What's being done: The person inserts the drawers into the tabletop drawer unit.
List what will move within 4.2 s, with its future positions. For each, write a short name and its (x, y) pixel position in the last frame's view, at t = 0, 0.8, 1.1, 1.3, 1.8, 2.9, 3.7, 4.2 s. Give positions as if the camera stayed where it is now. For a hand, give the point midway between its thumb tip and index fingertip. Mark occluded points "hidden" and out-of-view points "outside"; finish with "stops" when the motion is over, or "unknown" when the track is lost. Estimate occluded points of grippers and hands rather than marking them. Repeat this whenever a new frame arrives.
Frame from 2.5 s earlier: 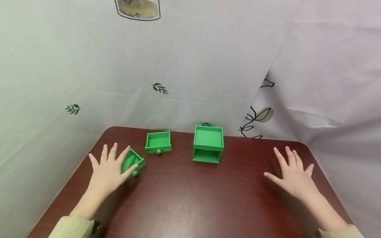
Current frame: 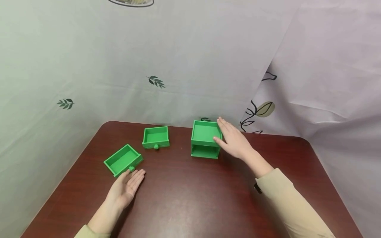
small green drawer with knob: (123, 161) (123, 162) (123, 163) (123, 166) (133, 164) (171, 160) (192, 163) (201, 161)
left hand: (129, 170) (128, 166) (125, 170) (125, 172) (134, 174) (170, 174) (190, 177) (200, 177)

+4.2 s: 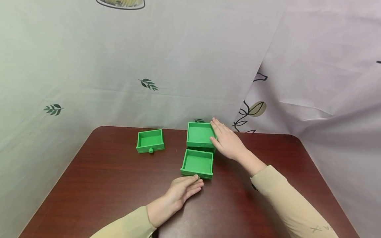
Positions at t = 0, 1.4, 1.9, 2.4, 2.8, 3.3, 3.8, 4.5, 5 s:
small green drawer with knob: (198, 163) (202, 159) (201, 159) (201, 159) (201, 156) (202, 154) (201, 152) (201, 148) (201, 149)
left hand: (196, 179) (201, 174) (201, 173) (201, 173) (202, 169) (202, 163) (201, 156) (201, 151) (201, 151)

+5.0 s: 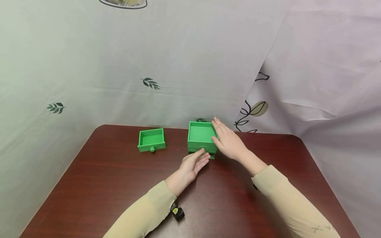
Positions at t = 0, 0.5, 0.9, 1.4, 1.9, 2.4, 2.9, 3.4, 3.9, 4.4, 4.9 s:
left hand: (203, 151) (201, 153) (192, 159) (179, 159) (168, 158) (155, 155) (148, 154) (146, 152) (148, 151) (151, 148) (152, 149)

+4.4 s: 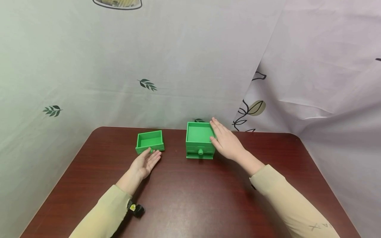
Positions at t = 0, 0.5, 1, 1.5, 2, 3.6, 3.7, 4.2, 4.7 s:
small green drawer with knob: (150, 141) (151, 142) (153, 145) (157, 151) (166, 161) (194, 169) (195, 169) (197, 167) (199, 166)
left hand: (149, 149) (150, 150) (150, 154) (156, 163) (163, 173) (192, 184) (193, 183) (195, 182) (198, 180)

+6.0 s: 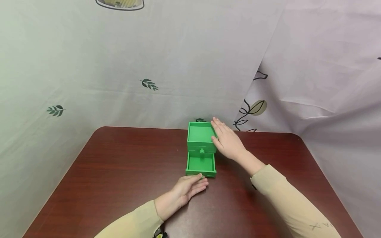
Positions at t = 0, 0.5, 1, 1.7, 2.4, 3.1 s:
small green drawer with knob: (201, 163) (202, 162) (201, 160) (202, 157) stops
left hand: (201, 178) (202, 174) (202, 169) (201, 162) (200, 159) (195, 161)

